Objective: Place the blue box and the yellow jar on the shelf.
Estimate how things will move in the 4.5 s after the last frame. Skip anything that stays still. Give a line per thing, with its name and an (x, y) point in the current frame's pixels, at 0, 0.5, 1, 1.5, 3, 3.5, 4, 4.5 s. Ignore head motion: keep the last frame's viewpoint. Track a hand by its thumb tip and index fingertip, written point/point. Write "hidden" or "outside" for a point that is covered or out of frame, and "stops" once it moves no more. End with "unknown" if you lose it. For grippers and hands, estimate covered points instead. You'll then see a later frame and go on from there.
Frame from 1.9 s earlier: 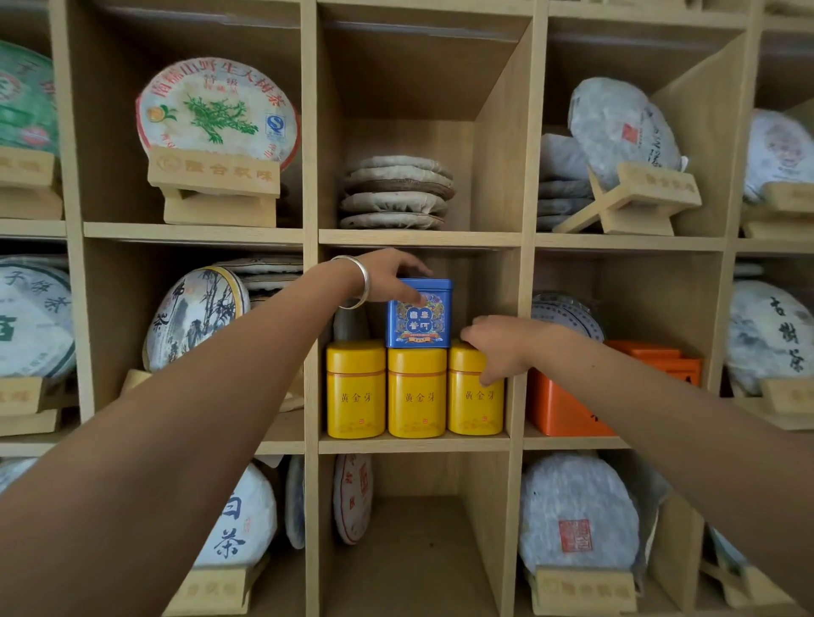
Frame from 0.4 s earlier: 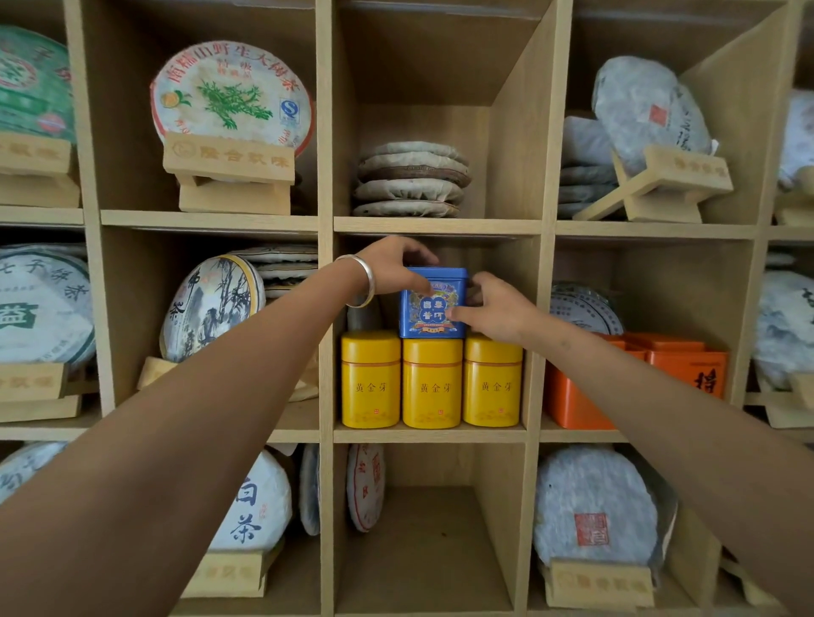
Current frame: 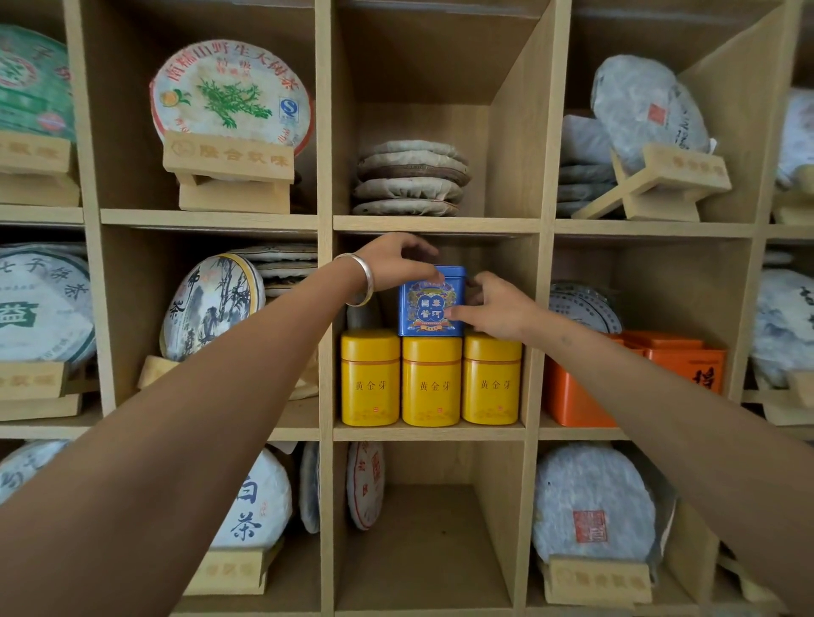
left hand: (440, 275)/(439, 253) (422, 291)/(426, 252) (493, 350)/(495, 323) (482, 358)/(490, 337) (480, 356)/(489, 330) (485, 358)/(487, 325) (496, 372)/(495, 343) outside
right hand: (443, 313)/(465, 281) (466, 326)/(486, 265) (513, 363)/(509, 329) (512, 368)/(508, 337) (508, 368)/(502, 332) (509, 373)/(504, 333) (524, 375)/(518, 325) outside

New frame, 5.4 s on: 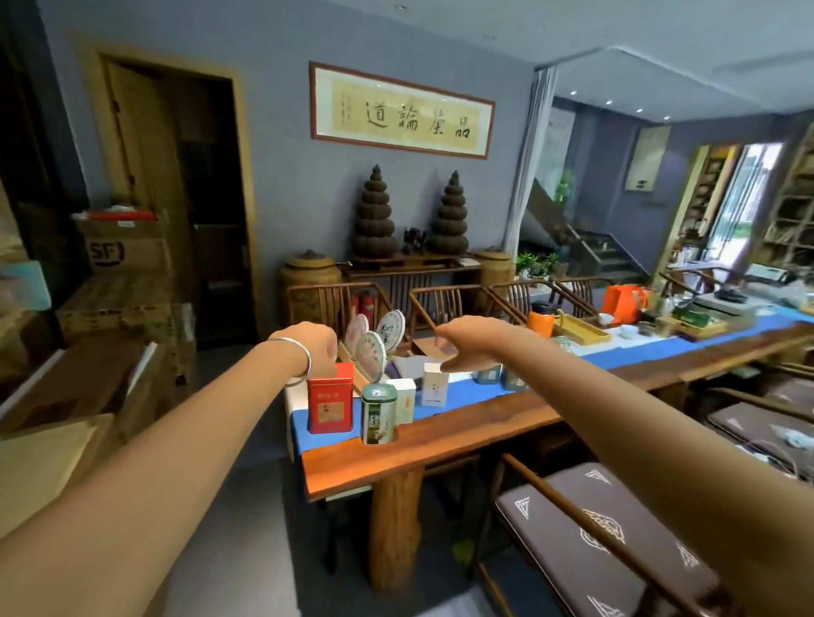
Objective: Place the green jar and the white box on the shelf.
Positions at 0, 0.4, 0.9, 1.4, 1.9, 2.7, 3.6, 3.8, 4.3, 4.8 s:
green and silver tea tin: (378, 415) (378, 415) (378, 415) (386, 407) (385, 406) (361, 450) hidden hidden hidden hidden
pale greenish-white tea tin: (402, 401) (402, 401) (402, 401) (402, 401) (399, 400) (382, 427) outside hidden hidden hidden
left hand: (340, 369)/(334, 359) (380, 373)/(374, 364) (388, 376)/(385, 363) (384, 408)/(383, 384) (391, 404)/(381, 384) (373, 442)/(351, 417) unknown
right hand: (442, 367)/(438, 345) (454, 370)/(450, 355) (435, 365)/(434, 359) (413, 390)/(407, 368) (408, 396)/(397, 383) (395, 416)/(382, 408) outside unknown

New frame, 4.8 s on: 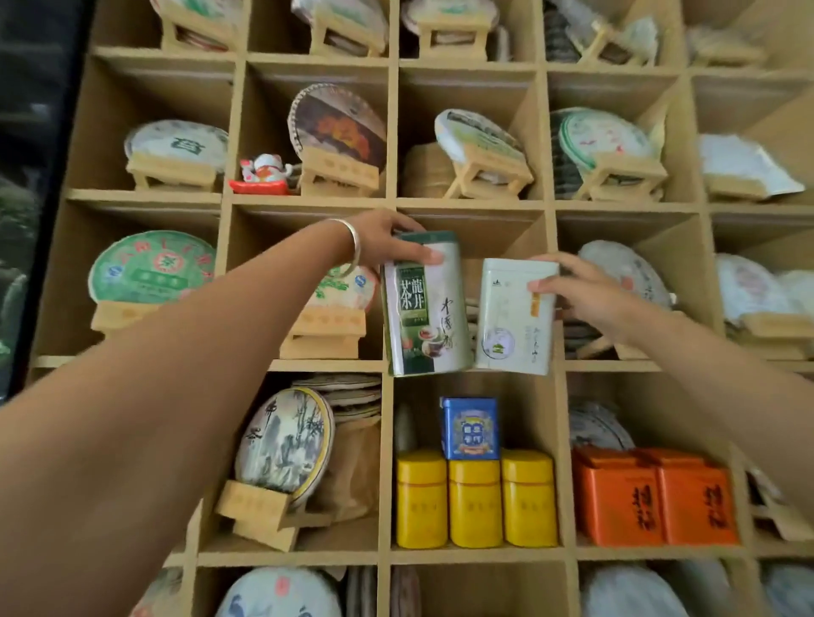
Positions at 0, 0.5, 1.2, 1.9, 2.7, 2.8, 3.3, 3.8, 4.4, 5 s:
pale greenish-white tea tin: (516, 317) (497, 311) (490, 319) stops
left hand: (442, 258)/(431, 240) (455, 271)/(453, 252) (451, 277)/(445, 267) (448, 278)/(445, 264) (429, 338)/(399, 292) (427, 352)/(397, 313) (429, 347)/(401, 336) stops
right hand: (527, 286)/(524, 269) (503, 283)/(508, 270) (496, 295)/(512, 272) (487, 348)/(505, 322) (495, 349)/(511, 324) (494, 348)/(509, 329) (491, 346)/(505, 333) (490, 354)/(504, 332) stops

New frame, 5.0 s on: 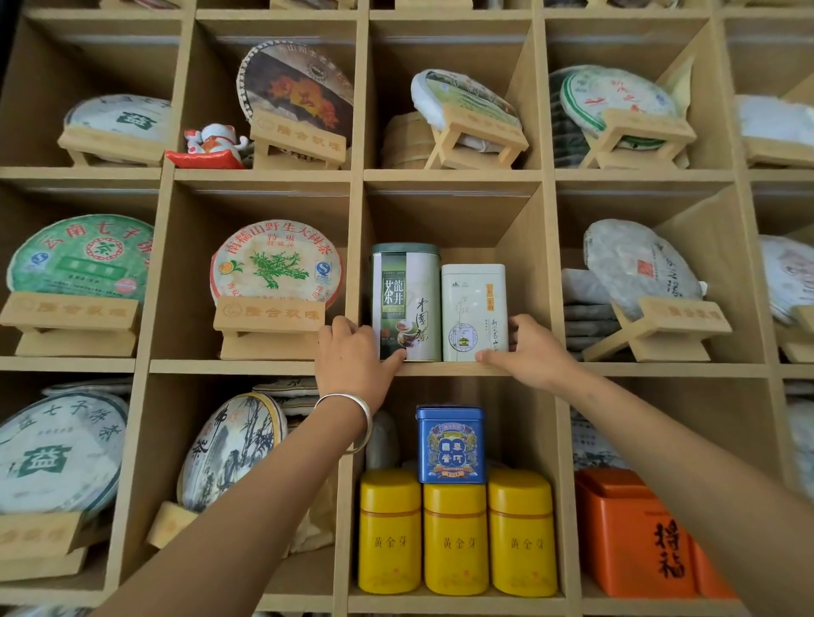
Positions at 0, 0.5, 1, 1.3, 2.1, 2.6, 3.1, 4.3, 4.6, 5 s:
left hand: (403, 342)/(371, 339) (403, 342)/(370, 333) (401, 344)/(370, 333) (401, 344)/(369, 330) (392, 348)/(362, 316) (401, 376)/(397, 350) (388, 370)/(393, 350) (389, 369)/(396, 348) (391, 369)/(402, 348) (387, 369)/(409, 344)
right hand: (476, 354)/(499, 328) (473, 352)/(490, 336) (481, 353)/(485, 342) (481, 353)/(485, 341) (481, 346)/(494, 322) (485, 377)/(485, 344) (490, 371)/(486, 345) (485, 355)/(499, 320) stops

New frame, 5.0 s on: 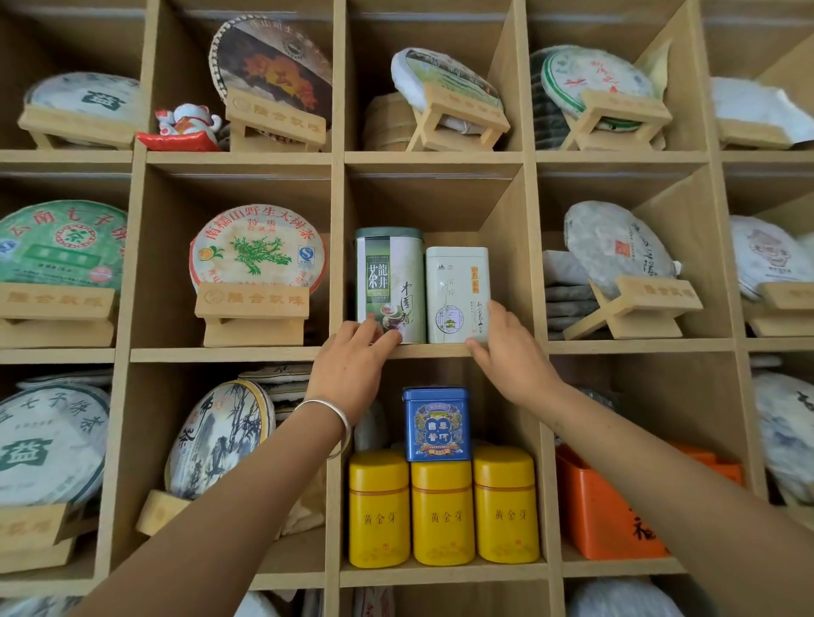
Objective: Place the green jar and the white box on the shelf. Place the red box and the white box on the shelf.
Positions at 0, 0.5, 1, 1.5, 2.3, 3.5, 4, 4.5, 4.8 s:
left hand: (373, 352)/(394, 327) (382, 355)/(388, 330) (437, 406)/(435, 378) unknown
right hand: (470, 336)/(482, 304) (468, 339)/(482, 304) (530, 403)/(544, 362) unknown

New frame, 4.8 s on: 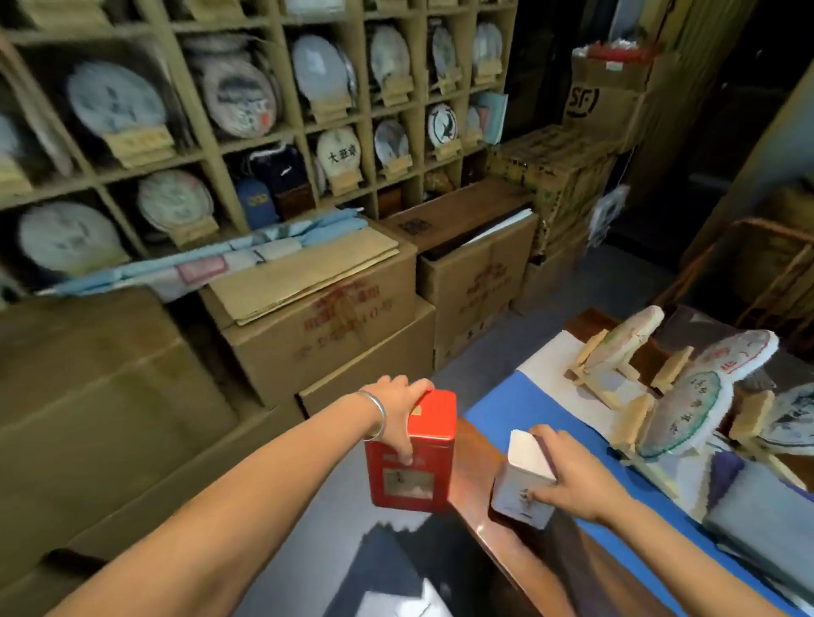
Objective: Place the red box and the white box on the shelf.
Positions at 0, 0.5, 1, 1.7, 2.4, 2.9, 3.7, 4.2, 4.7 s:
tall red tea tin: (415, 453) (71, 418) outside outside outside outside outside stops
white tea box with calligraphy: (524, 481) (237, 384) outside outside outside outside outside stops
left hand: (409, 465)/(429, 390) outside/(25, 331) outside outside outside outside outside stops
right hand: (527, 492)/(528, 439) (171, 402)/(182, 328) outside outside outside outside outside stops

